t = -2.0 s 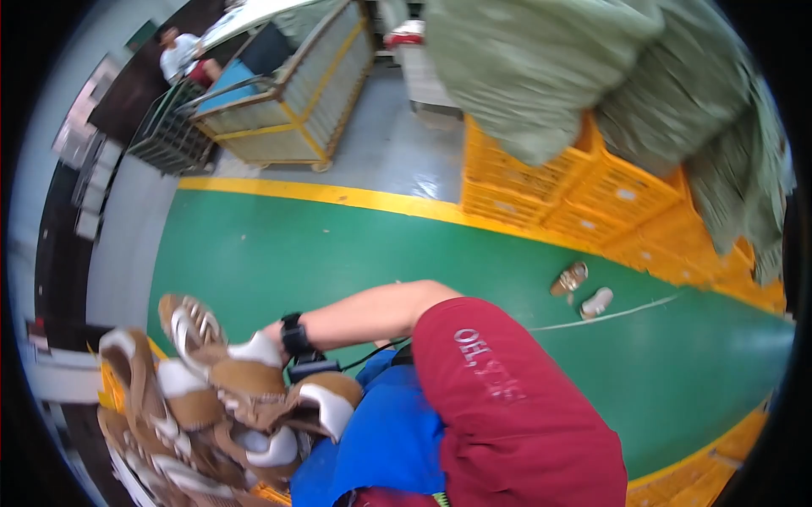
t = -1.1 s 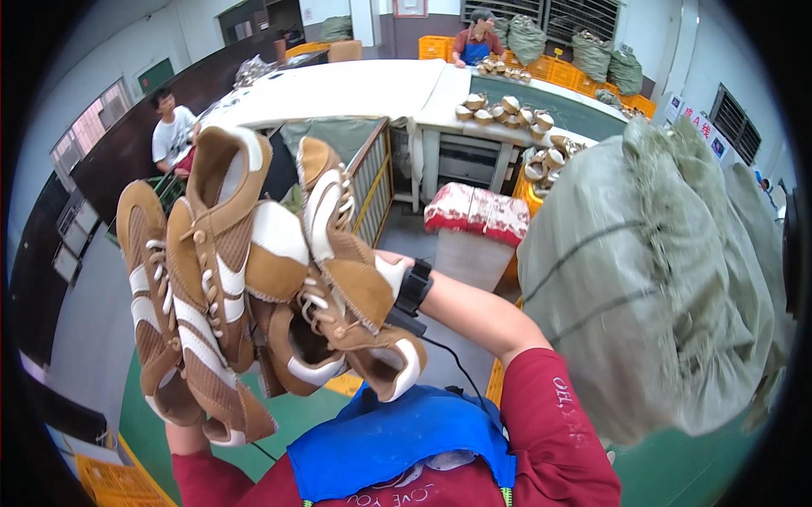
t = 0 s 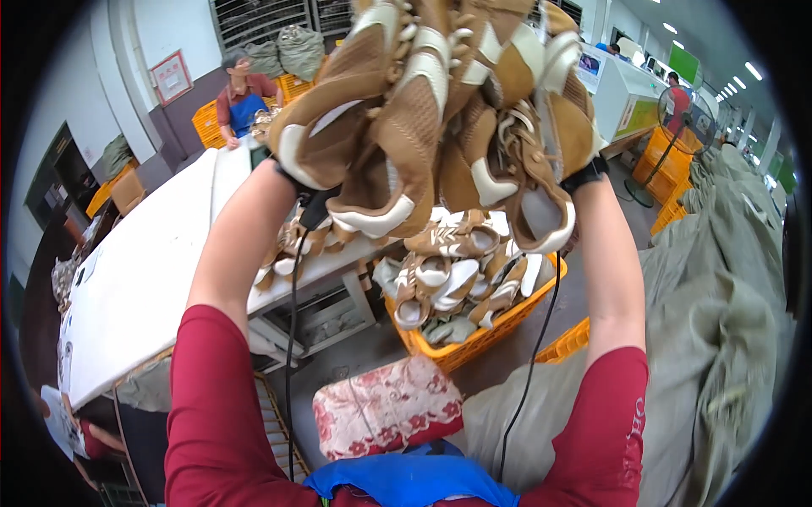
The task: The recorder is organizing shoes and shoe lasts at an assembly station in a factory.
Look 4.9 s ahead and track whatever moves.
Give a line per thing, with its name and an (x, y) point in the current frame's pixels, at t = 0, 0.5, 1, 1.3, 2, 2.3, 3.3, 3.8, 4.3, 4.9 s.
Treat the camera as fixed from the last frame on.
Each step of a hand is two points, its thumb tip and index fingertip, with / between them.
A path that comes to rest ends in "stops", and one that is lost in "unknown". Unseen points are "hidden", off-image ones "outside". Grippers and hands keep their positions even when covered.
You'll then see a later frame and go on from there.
bunch of brown and white sneakers: (438, 120) (443, 213) (446, 216) (444, 213) (449, 210) (449, 210) hidden hidden hidden hidden
left hand: (361, 175)/(374, 149) (436, 194)/(446, 182) (402, 189)/(406, 186) (384, 184)/(386, 180) (362, 168)/(358, 169) (421, 426)/(435, 422) unknown
right hand: (534, 127)/(517, 134) (482, 226)/(472, 228) (516, 233)/(521, 226) (523, 242)/(525, 235) (552, 215)/(557, 215) (422, 267)/(424, 262) outside outside (659, 482)/(658, 483) (629, 447)/(631, 444)

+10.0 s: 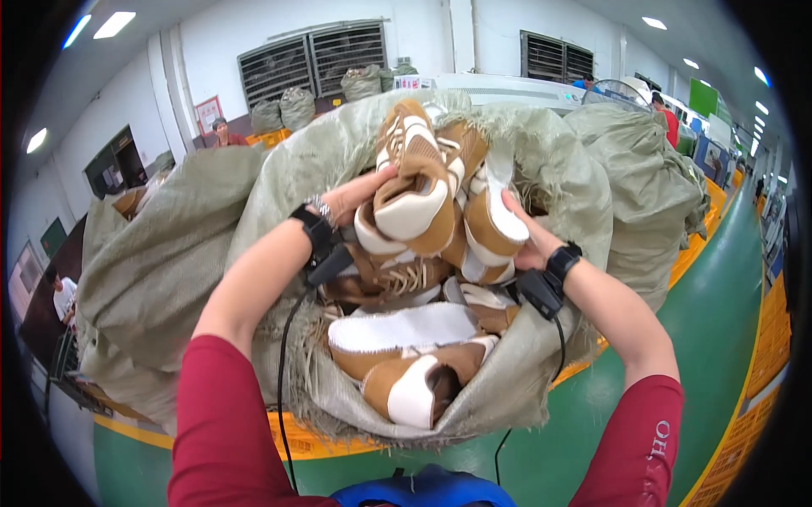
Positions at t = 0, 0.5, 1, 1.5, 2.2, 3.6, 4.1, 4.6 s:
brown and white sneaker: (459, 152) (505, 133) hidden hidden hidden (92, 290) (109, 256) (120, 235)
brown and white sneaker: (412, 177) (435, 175) (210, 463) hidden hidden (83, 308) (99, 274) (108, 250)
brown and white sneaker: (495, 203) (515, 208) (410, 445) hidden hidden (92, 265) (111, 236) (124, 222)
left hand: (398, 163)/(417, 182) (411, 147)/(429, 168) (120, 420)/(197, 429) unknown
right hand: (505, 193)/(474, 210) (510, 183)/(478, 198) (445, 471)/(366, 417) unknown

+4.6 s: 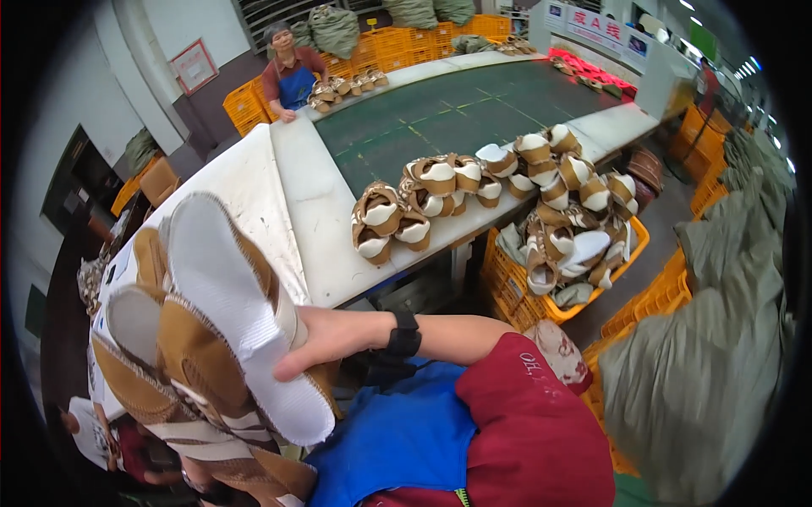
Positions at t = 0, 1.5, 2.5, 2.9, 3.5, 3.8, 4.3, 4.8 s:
brown and white sneaker: (203, 355) (277, 236) (248, 217) (248, 217) (248, 217) (248, 217) (257, 242) (305, 219)
brown and white sneaker: (190, 431) (287, 286) (264, 254) (328, 193) (313, 214) (306, 164) (269, 176) (269, 176)
brown and white sneaker: (247, 317) (319, 205) (306, 180) hidden hidden hidden hidden hidden
brown and white sneaker marked 8: hidden hidden hidden hidden hidden (260, 246) (238, 240) (238, 188)
left hand: (262, 423)/(263, 406) (255, 266)/(250, 262) (243, 216)/(263, 202) (271, 202)/(241, 192) (226, 184)/(237, 189) (247, 245)/(245, 245) (221, 239)/(212, 241) (209, 231)/(211, 208)
right hand: (282, 379)/(252, 336) (319, 201)/(322, 200) (310, 175)/(306, 171) (331, 155)/(327, 155) (318, 151)/(306, 155) (275, 148)/(273, 150) (294, 225)/(288, 230) (268, 159)/(269, 163)

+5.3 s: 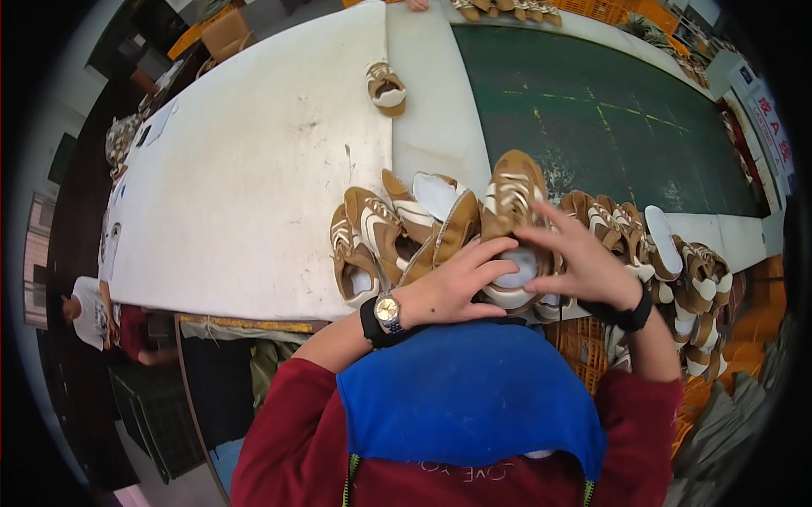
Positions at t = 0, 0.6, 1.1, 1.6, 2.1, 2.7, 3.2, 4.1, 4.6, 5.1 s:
brown and white sneaker marked 8: (514, 222) (504, 255) stops
brown and white sneaker: (381, 232) (364, 239) (382, 208) (460, 107) (434, 81) stops
brown and white sneaker: (353, 260) hidden hidden (333, 256) (284, 250) (307, 123) (313, 81) stops
brown and white sneaker: hidden hidden hidden (382, 234) (382, 234) (382, 234) (364, 241) (339, 97) (318, 103) (318, 103)
brown and white sneaker: (409, 205) (409, 205) (409, 205) (409, 205) (409, 205) (409, 205) (409, 205) (409, 205) (403, 224) (388, 224)
left hand: (497, 306)/(509, 265) (342, 241)/(350, 232) (345, 189)/(362, 179) (360, 268)/(335, 248) (314, 264)/(310, 259) (334, 126)/(310, 117) (369, 261)/(349, 237) (386, 115)/(367, 107) (398, 235)/(413, 222) (417, 198)/(412, 180)
right hand: (533, 281)/(523, 231) (490, 234)/(482, 210) (422, 234)/(408, 199) (467, 97)/(470, 103) (403, 194)/(391, 196) (480, 177)/(453, 168) (483, 199)/(461, 191) (568, 272)/(554, 246) (512, 191)/(506, 181) (467, 182)/(475, 177)

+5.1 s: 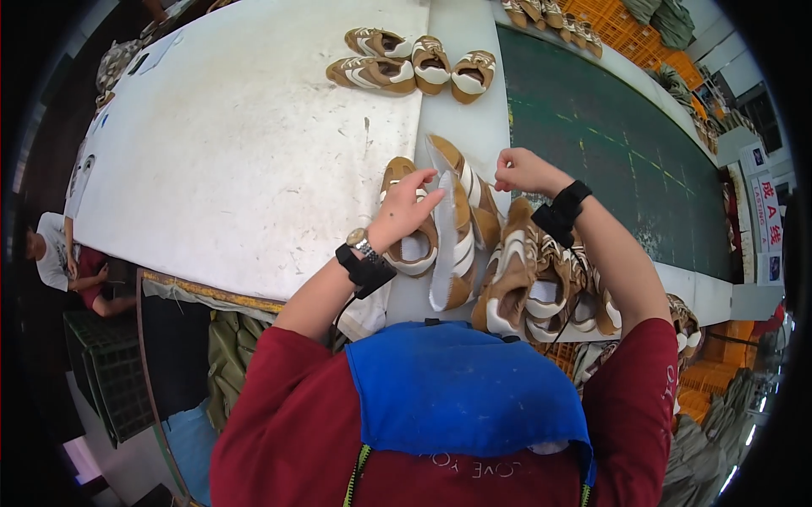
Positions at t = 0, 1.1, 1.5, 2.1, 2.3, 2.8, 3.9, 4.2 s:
brown and white sneaker: (450, 247) (435, 228) (411, 185) (401, 57) stops
brown and white sneaker: (467, 184) (471, 163) (459, 221) (472, 71) (452, 67) stops
brown and white sneaker: (406, 218) (396, 198) (403, 208) (413, 221) stops
brown and white sneaker: hidden hidden hidden (544, 263) (544, 263) (544, 263) (470, 258) (470, 259)
left hand: (440, 196)/(437, 175) (428, 222)/(431, 215) (391, 182)/(400, 169) (412, 234)/(393, 202) (414, 233)/(395, 196) (404, 239)/(408, 205) (451, 232)/(431, 190) (443, 244)/(422, 209)
right hand: (493, 191)/(497, 187) (496, 192)/(494, 172) (441, 190)/(441, 189) (453, 58)/(459, 50) (487, 90)/(479, 84) (558, 339)/(555, 319) (515, 344)/(521, 317) (619, 325)/(634, 310)

